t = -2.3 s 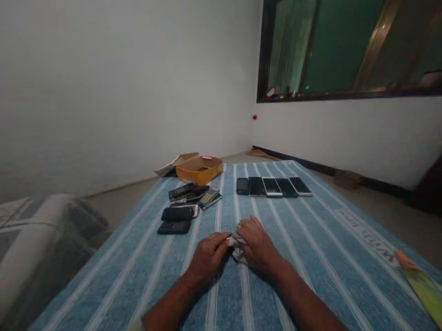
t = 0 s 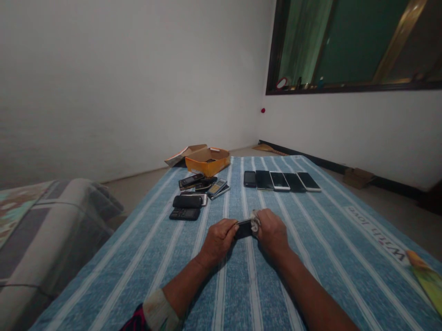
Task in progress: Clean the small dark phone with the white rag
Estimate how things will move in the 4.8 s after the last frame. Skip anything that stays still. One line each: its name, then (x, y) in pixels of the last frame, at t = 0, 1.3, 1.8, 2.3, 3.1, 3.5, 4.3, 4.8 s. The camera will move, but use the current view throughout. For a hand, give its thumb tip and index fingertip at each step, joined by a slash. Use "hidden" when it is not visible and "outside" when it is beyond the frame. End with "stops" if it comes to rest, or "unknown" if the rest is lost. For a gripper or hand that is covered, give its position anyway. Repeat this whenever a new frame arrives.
white rag: (256, 224) (242, 234) (254, 229) (240, 230) stops
right hand: (257, 217)/(255, 222) (244, 230)/(236, 223) (258, 223)/(250, 219) (244, 229)/(236, 225) stops

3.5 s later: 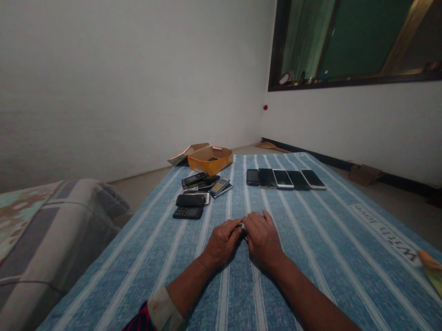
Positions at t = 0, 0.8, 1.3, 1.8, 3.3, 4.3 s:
white rag: (244, 227) (243, 226) (243, 226) (252, 228) (272, 224) (243, 223)
left hand: (240, 229)/(247, 222) (241, 229)/(247, 222) (240, 229)/(247, 223) (241, 228)/(245, 226) (240, 230)/(245, 227) (243, 234)/(245, 241)
right hand: (248, 229)/(241, 225) (248, 229)/(241, 225) (249, 229)/(242, 226) (257, 226)/(251, 224) (279, 212)/(269, 205) (244, 231)/(240, 234)

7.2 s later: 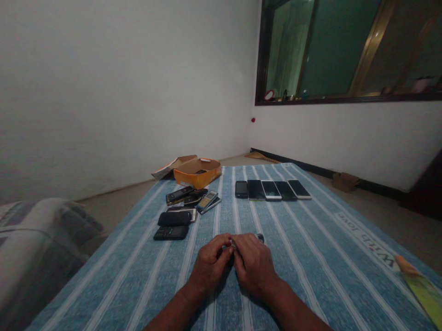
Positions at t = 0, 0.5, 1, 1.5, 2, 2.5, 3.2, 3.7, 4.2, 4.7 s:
left hand: (231, 247)/(236, 247) (231, 250)/(234, 250) (230, 251)/(236, 249) (231, 252)/(235, 247) (232, 252)/(236, 247) (232, 253)/(236, 244) (230, 254)/(234, 248) (226, 256)/(228, 255) (230, 253)/(230, 255) (232, 254)/(234, 254)
right hand: (237, 251)/(229, 245) (236, 252)/(232, 254) (237, 252)/(231, 251) (236, 253)/(230, 251) (237, 254)/(229, 250) (236, 256)/(228, 251) (236, 254)/(235, 252) (234, 257)/(231, 258) stops

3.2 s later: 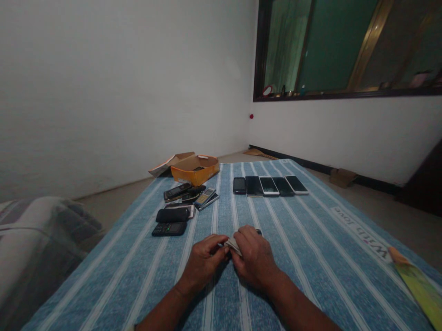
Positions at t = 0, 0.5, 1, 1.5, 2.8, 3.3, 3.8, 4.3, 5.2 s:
white rag: (233, 245) (229, 245) (229, 246) (232, 244) (251, 235) (230, 242) (234, 244) (253, 235) (239, 241)
right hand: (234, 249)/(233, 247) (231, 252)/(229, 252) (236, 249)/(229, 251) (238, 248)/(229, 251) (258, 238)/(250, 241) (236, 248)/(228, 251) (240, 245)/(232, 249) (257, 236)/(251, 241) (245, 242)/(237, 244)

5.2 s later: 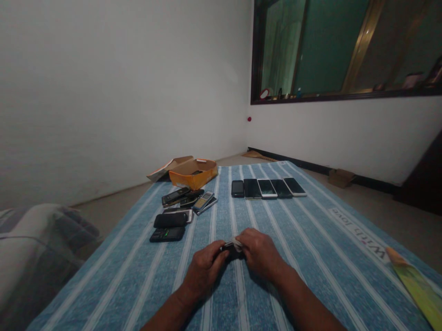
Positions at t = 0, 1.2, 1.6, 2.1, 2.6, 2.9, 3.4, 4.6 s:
white rag: (238, 245) (233, 246) (244, 244) (228, 246) (243, 246) (250, 243) (234, 249) (257, 247)
right hand: (244, 246)/(236, 248) (239, 249)/(233, 251) (249, 245)/(243, 250) (234, 252)/(228, 251) (249, 246)/(244, 252) (254, 244)/(250, 252) (241, 250)/(236, 253) (254, 244)/(251, 253)

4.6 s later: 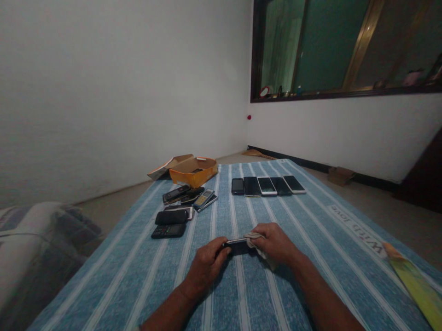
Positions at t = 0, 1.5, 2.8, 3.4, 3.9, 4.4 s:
white rag: (256, 243) (242, 243) (236, 243) (228, 241) (237, 242) (233, 243)
right hand: (254, 240)/(251, 249) (247, 243)/(244, 248) (242, 245)/(238, 247) (232, 246)/(230, 247) (243, 242)/(239, 245) (238, 244)/(235, 247)

